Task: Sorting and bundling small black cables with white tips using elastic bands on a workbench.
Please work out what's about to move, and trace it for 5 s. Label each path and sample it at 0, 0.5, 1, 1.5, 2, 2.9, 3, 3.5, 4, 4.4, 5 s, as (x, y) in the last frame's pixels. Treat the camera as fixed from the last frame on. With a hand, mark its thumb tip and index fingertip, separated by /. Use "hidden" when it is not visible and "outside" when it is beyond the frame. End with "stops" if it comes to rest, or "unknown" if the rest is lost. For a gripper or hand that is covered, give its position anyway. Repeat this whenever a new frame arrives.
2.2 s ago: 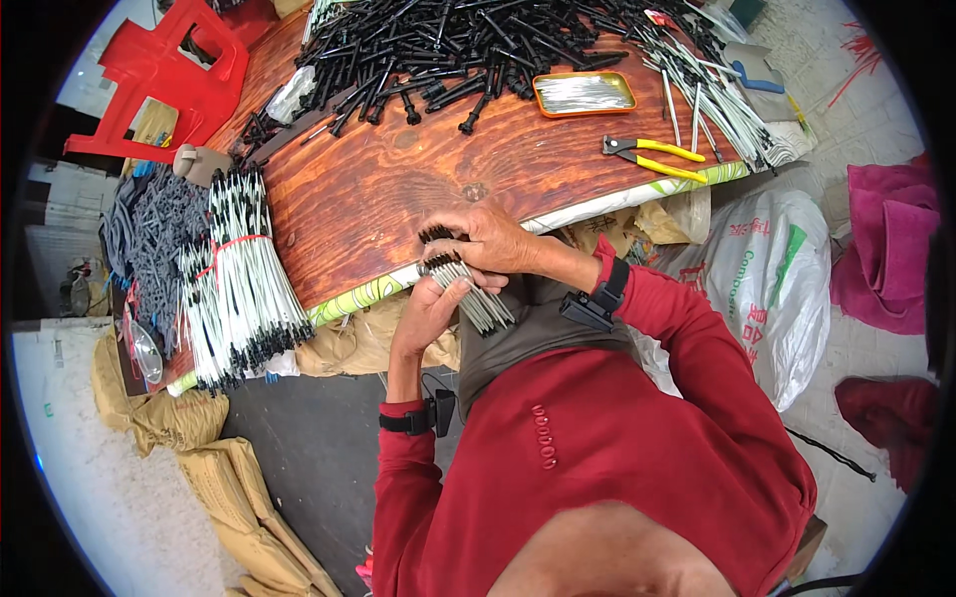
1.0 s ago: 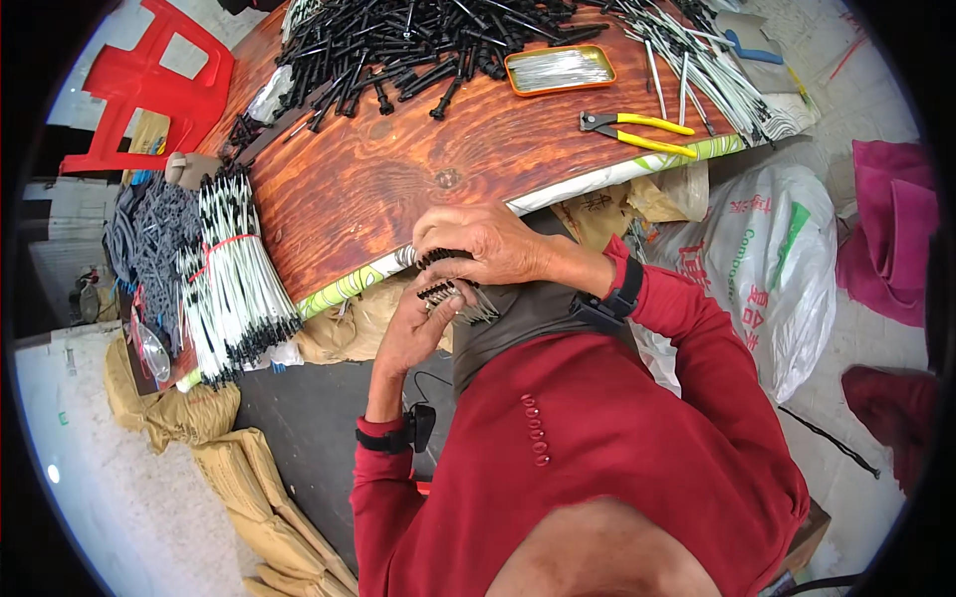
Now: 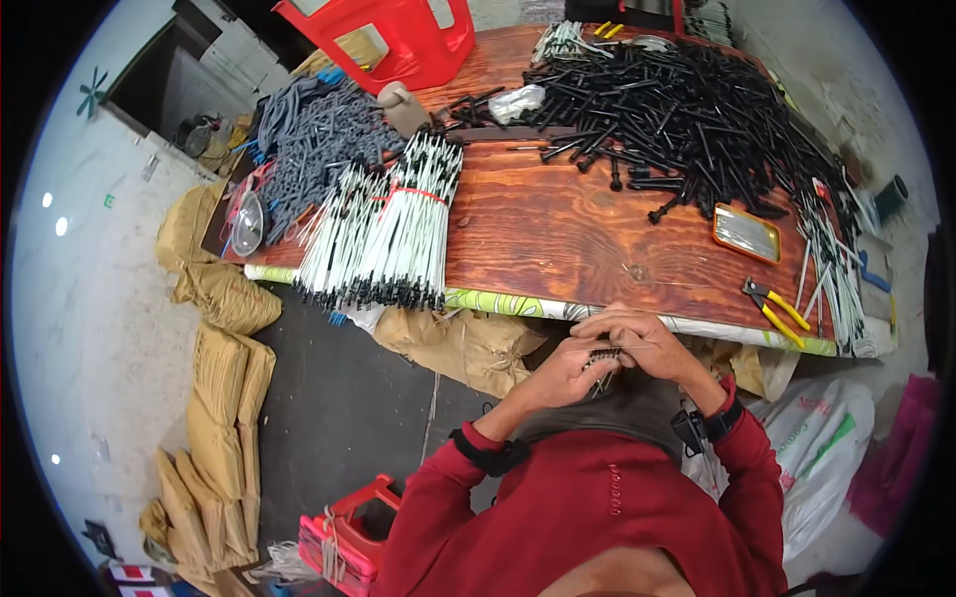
thin metal wire: hidden hidden hidden (655, 310) (628, 344) (628, 350) (629, 350) (629, 348) (621, 348) (613, 345) (603, 342)
left hand: (609, 367)/(617, 362) (597, 363)/(616, 351) (608, 361)/(627, 346) (607, 361)/(627, 343) (606, 365)/(624, 349) (607, 371)/(623, 358) (610, 373)/(624, 359) (614, 367)/(629, 357) (610, 368)/(623, 358) stops
right hand: (607, 338)/(584, 332) (687, 249)/(683, 249) (743, 222)/(746, 219) (668, 304)/(656, 295) (635, 345)/(631, 335) (636, 353)/(630, 345) (638, 354)/(632, 347) (640, 348)/(630, 340) (636, 353)/(628, 342) stops

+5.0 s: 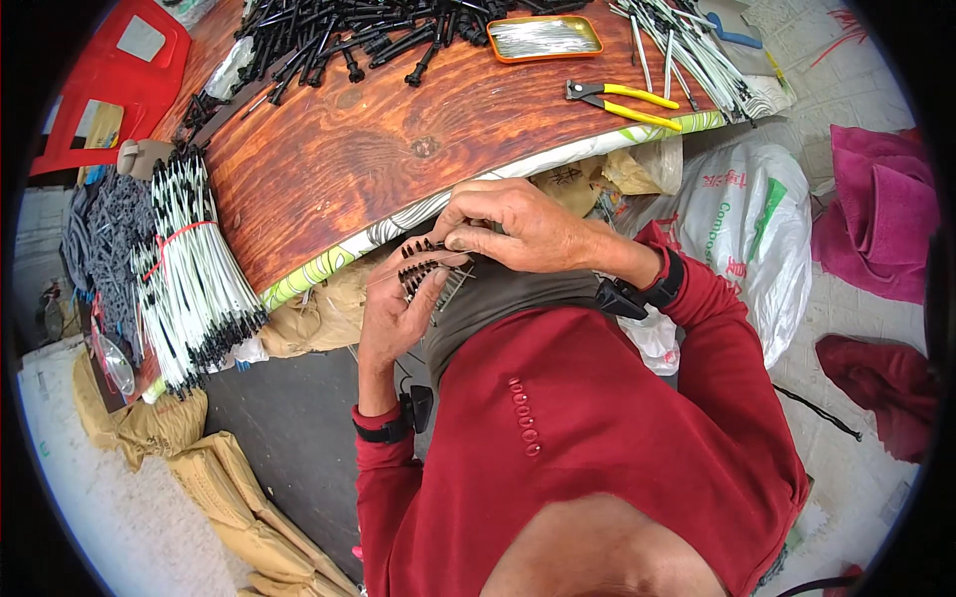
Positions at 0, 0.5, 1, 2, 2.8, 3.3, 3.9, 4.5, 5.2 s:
bunch of white ribs with black tips: (436, 272) (436, 273) (428, 273) (406, 272) (410, 266) (411, 268) (415, 269) (414, 270) (418, 278)
thin metal wire: (418, 255) (410, 262) (398, 266) (390, 260) (395, 257) (396, 261) (402, 265) (406, 266) (411, 279)
left hand: (447, 270)/(455, 256) (443, 271)/(451, 261) (437, 273)/(445, 264) (422, 270)/(419, 259) (424, 266)/(425, 254) (427, 270)/(427, 259) (434, 267)/(432, 258) (435, 269)/(437, 266) (437, 282)/(448, 282)
right hand: (457, 243)/(445, 234) (462, 245)/(460, 234) (453, 250)/(443, 238) (431, 253)/(417, 235) (429, 246)/(424, 230) (428, 245)/(423, 232) (440, 250)/(438, 237) (438, 252)/(426, 234) (443, 257)/(428, 238)

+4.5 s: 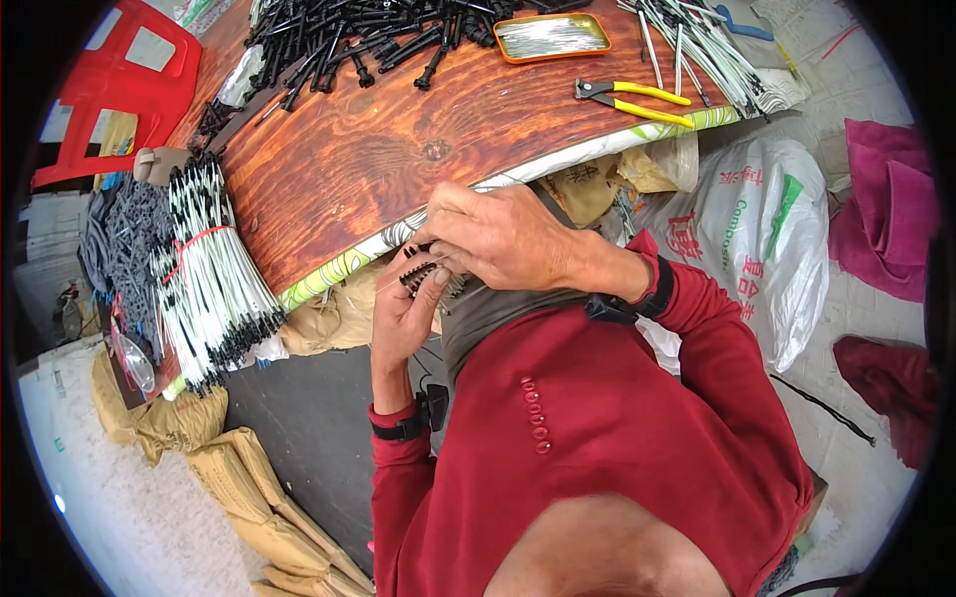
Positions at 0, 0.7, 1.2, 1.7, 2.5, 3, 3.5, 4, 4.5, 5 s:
bunch of white ribs with black tips: (427, 272) (431, 280) (430, 275) (429, 278) (431, 275) (434, 278) (439, 269) (408, 262) (427, 264) (334, 196)
thin metal wire: (418, 269) (423, 281) (424, 277) (423, 282) (415, 291) (418, 294) (413, 278) hidden hidden hidden
left hand: (447, 271)/(449, 267) (449, 284)/(460, 283) (452, 277)/(460, 280) (450, 285)/(457, 289) (453, 282)/(458, 274) (455, 284)/(457, 279) (455, 268)/(462, 273) (366, 235)/(378, 222) (325, 187)/(337, 172) (249, 161)/(282, 145)
right hand: (449, 254)/(437, 237) (454, 260)/(439, 241) (453, 257)/(432, 237) (453, 261)/(435, 243) (445, 261)/(438, 241) (445, 261)/(425, 244) (460, 234)/(464, 226) (434, 225)/(425, 210) (461, 218)/(463, 267) (410, 182)/(368, 220)

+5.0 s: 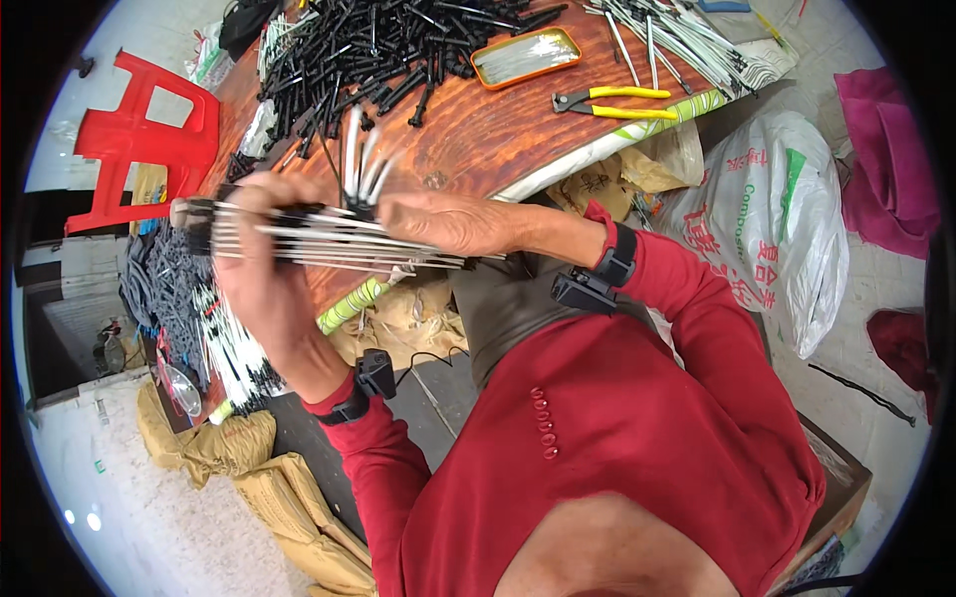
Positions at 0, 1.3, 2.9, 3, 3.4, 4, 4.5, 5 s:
bunch of white ribs with black tips: (332, 236) (400, 231) (424, 201) (423, 196) (430, 207) (436, 207) (437, 211) (427, 209)
left hand: (260, 217)/(284, 201) (391, 230)/(405, 229) (398, 239)/(348, 207) (388, 238)/(346, 212) (400, 208)/(374, 195) (402, 208)/(386, 188) (409, 204)/(395, 195) (404, 222)/(379, 194)
right hand: (389, 218)/(372, 252) (396, 195)/(376, 196) (419, 240)/(407, 229) (420, 237)/(408, 229) (428, 236)/(417, 231) (434, 229)/(425, 216) (435, 231)/(426, 217) (432, 237)/(420, 223)

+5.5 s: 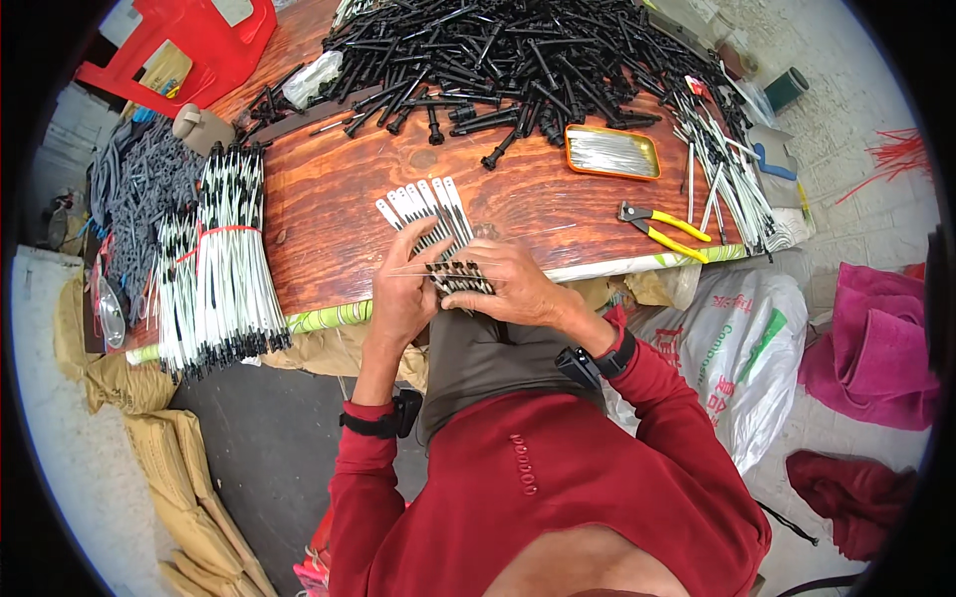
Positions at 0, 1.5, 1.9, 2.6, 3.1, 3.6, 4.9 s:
bunch of white ribs with black tips: (448, 261) (454, 261) (465, 258) (469, 274) (465, 270) (468, 284) (480, 275)
thin metal wire: (426, 273) hidden (444, 320) (459, 353) (473, 354) (471, 387) hidden
left hand: (430, 269)/(448, 239) (472, 305)/(471, 270) (496, 298)/(502, 279) (483, 322)/(499, 301) (486, 314)/(496, 299) (496, 333)/(503, 315) (515, 341)/(520, 313)
right hand: (451, 307)/(453, 277) (459, 316)/(434, 272) (508, 278)/(479, 226) (536, 168)/(523, 160) (600, 149)/(605, 145) (611, 134)/(612, 128) (523, 225)/(517, 220)

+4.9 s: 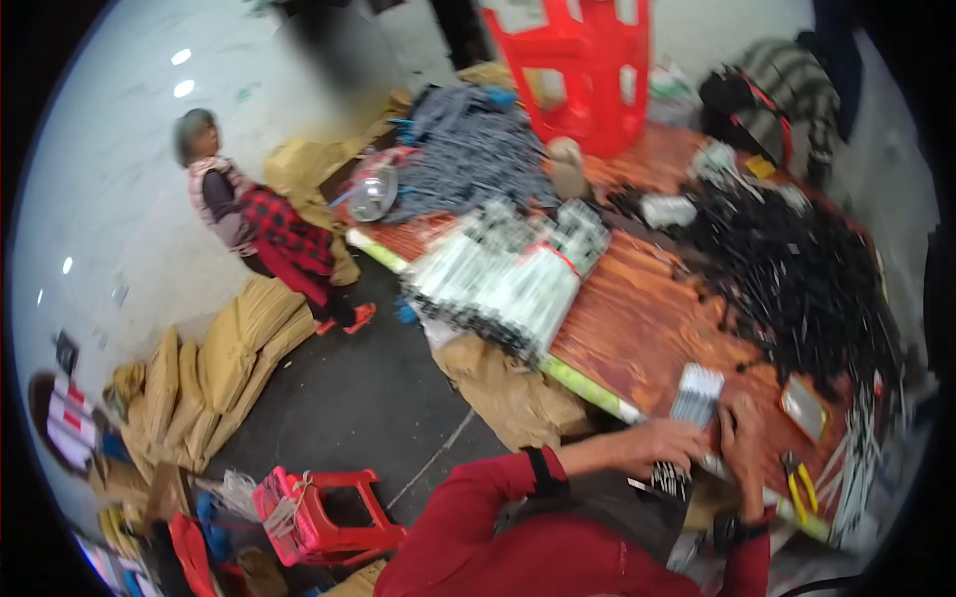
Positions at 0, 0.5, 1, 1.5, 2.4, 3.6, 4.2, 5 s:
thin metal wire: hidden (716, 396) (708, 397) (707, 396) (702, 395) (695, 389) stops
left hand: (666, 484)/(683, 468) (663, 471)/(679, 463) (666, 473)/(676, 463) (662, 474)/(676, 463) stops
right hand: (726, 412)/(725, 406) (722, 404)/(722, 397) (716, 405)/(716, 400) (715, 403)/(716, 399) (712, 404)/(713, 398) (705, 398)/(702, 395) stops

